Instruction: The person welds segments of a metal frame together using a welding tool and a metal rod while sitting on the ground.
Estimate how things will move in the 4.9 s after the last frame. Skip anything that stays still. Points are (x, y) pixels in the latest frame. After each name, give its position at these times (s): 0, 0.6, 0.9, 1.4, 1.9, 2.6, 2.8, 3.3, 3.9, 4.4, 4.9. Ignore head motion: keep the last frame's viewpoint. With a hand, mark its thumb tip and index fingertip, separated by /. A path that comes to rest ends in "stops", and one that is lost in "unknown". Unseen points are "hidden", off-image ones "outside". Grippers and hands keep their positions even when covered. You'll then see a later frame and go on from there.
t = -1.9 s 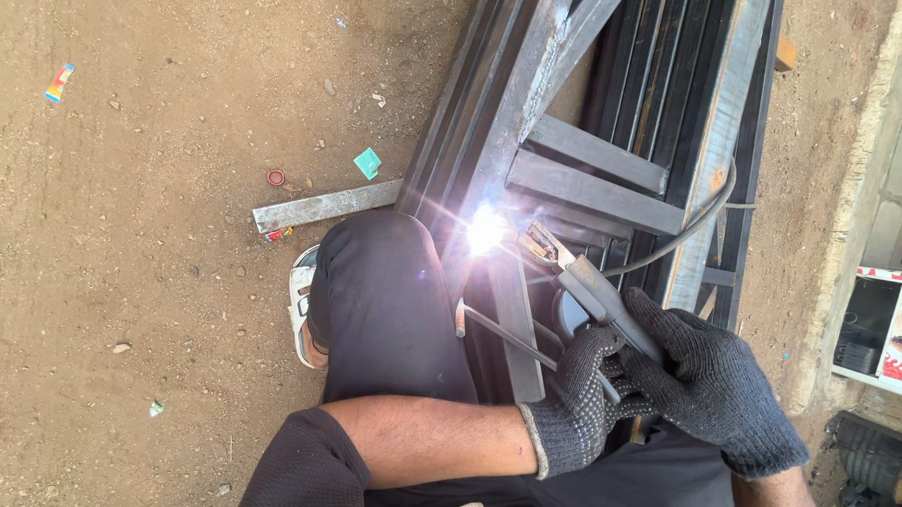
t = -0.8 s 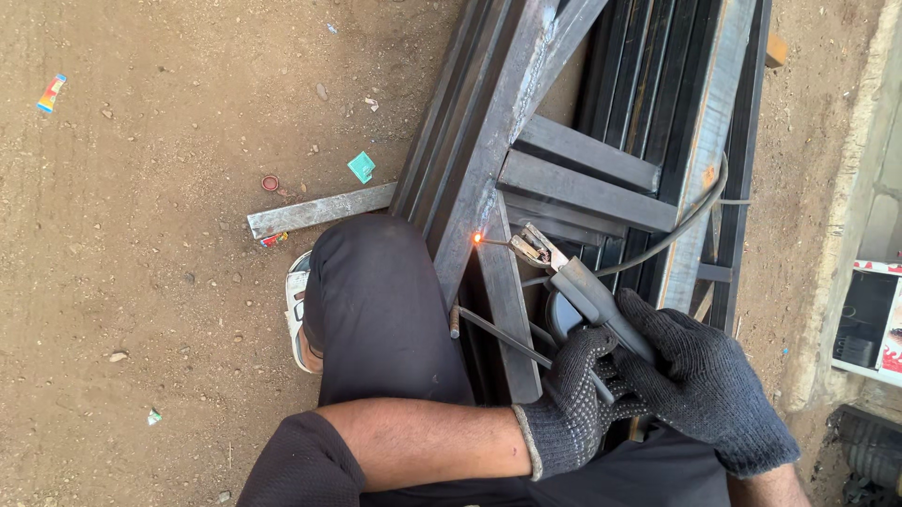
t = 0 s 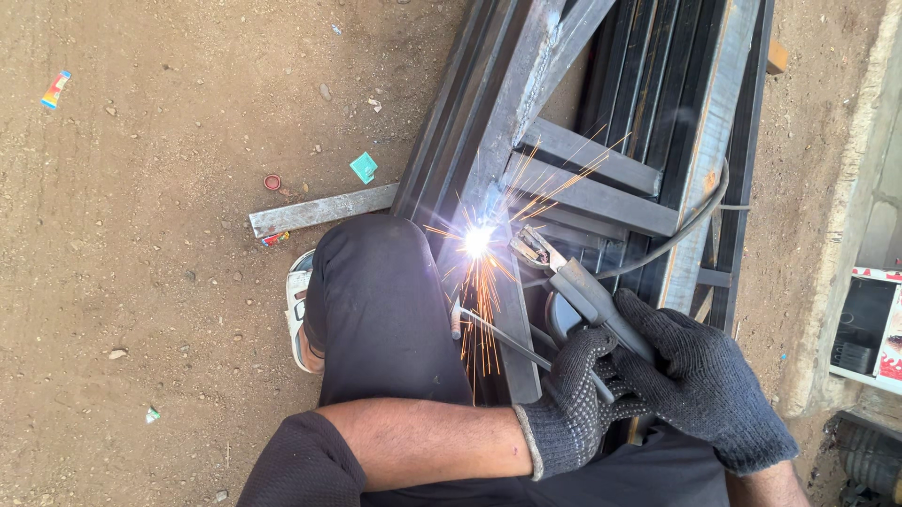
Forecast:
welding electrode holder: (582, 290) (589, 286) (607, 278) (588, 240) (585, 232) (590, 230) (586, 234) (580, 231) (593, 232) (578, 245) (575, 233)
left hand: (604, 331)/(629, 344) (609, 330)/(627, 347) (614, 324)/(631, 340) (585, 281)/(606, 284) (583, 280)/(598, 282) (583, 280)/(598, 286) (581, 279)/(594, 284) (575, 277)/(590, 281) (577, 277)/(595, 283) (560, 276)/(576, 280) (563, 267)/(574, 275)
right hand: (611, 360)/(621, 290) (616, 358)/(632, 293) (620, 354)/(650, 294) (596, 317)/(626, 272) (591, 311)/(620, 263) (594, 308)/(624, 265) (587, 310)/(617, 266) (585, 305)/(612, 261) (578, 310)/(619, 277) (570, 312)/(605, 276) (565, 304)/(605, 264)

